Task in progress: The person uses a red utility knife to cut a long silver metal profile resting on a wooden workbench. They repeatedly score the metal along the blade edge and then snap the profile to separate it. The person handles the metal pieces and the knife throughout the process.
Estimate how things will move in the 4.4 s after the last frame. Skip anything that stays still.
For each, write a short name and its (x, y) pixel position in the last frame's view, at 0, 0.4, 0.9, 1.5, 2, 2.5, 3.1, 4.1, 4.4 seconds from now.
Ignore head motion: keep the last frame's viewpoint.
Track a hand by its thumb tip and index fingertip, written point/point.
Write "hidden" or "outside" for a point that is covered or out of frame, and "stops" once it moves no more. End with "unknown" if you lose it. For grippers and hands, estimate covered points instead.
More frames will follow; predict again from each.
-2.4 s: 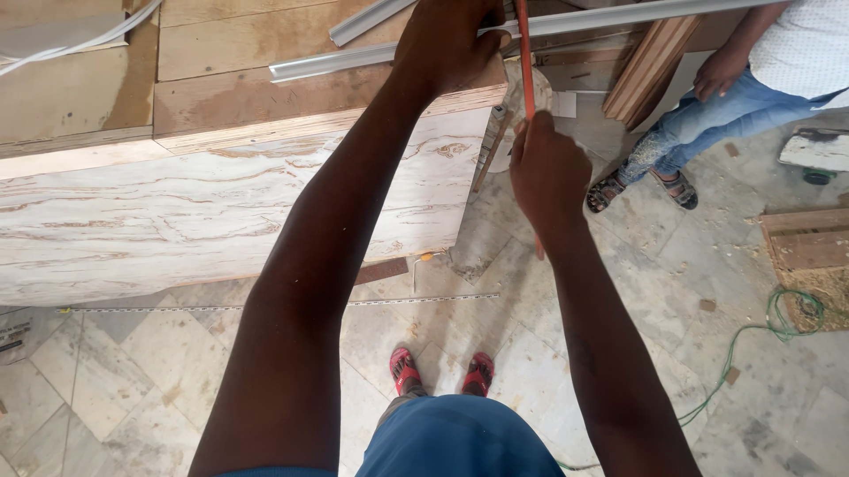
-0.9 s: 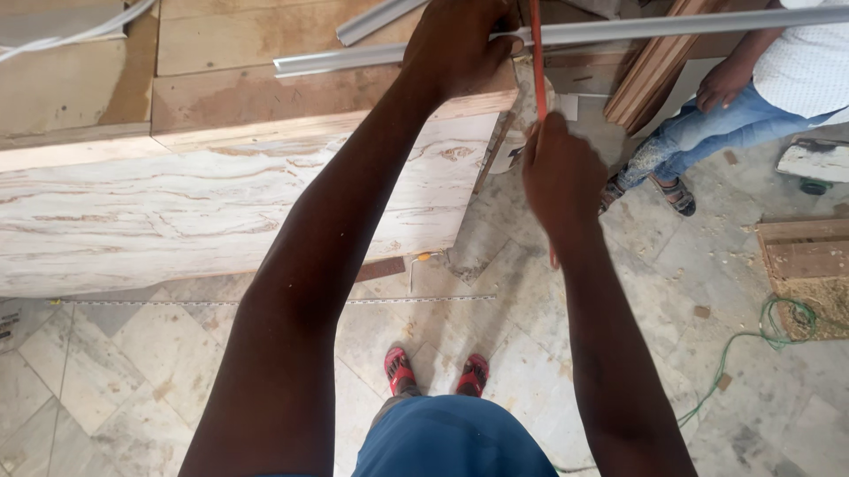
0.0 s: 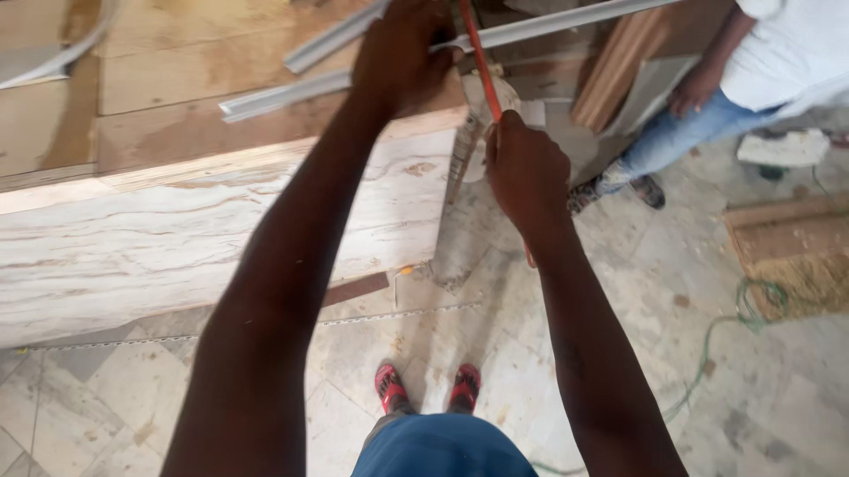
red-orange hacksaw: (496, 113) (500, 126) (499, 138) (492, 111) (495, 139) (519, 132) (506, 128) (504, 123) (502, 139)
long silver metal profile: (497, 36) (546, 47) (532, 53) (529, 63) (521, 47) (541, 47) (535, 44) (528, 61) (528, 60)
left hand: (459, 53)/(449, 41) (469, 44)/(454, 34) (466, 51)/(467, 30) (471, 56)/(471, 39) (473, 41)/(463, 45) (474, 59)/(463, 43) (480, 83)/(467, 58) (460, 67)/(460, 71) (457, 68)/(459, 72)
right hand: (494, 131)/(505, 140) (493, 147)/(501, 150) (493, 147)/(505, 160) (482, 131)/(493, 137) (488, 154)/(495, 166) (511, 152)/(511, 152) (501, 147)/(513, 154) (494, 128)/(506, 143) (494, 145)/(506, 159)

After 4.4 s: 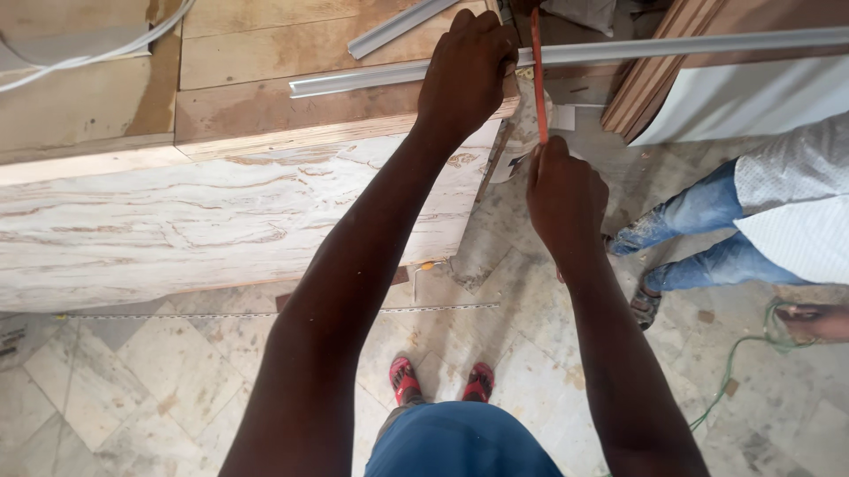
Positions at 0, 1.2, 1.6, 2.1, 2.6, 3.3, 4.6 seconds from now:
red-orange hacksaw: (543, 133) (533, 128) (566, 110) (552, 107) (546, 103) (517, 230) (534, 76)
long silver metal profile: (577, 53) (584, 37) (593, 40) (583, 41) (579, 44) (578, 36) (579, 52)
left hand: (503, 58)/(505, 63) (502, 43)/(501, 45) (505, 46)/(503, 48) (504, 47)/(501, 51) (507, 49)/(505, 52) (503, 46)/(504, 47) (501, 56)/(500, 58)
right hand: (535, 138)/(545, 153) (530, 141)/(539, 156) (556, 126)/(561, 136) (543, 127)/(557, 142) (541, 123)/(554, 147) (520, 232)/(531, 234) (524, 104)/(534, 111)

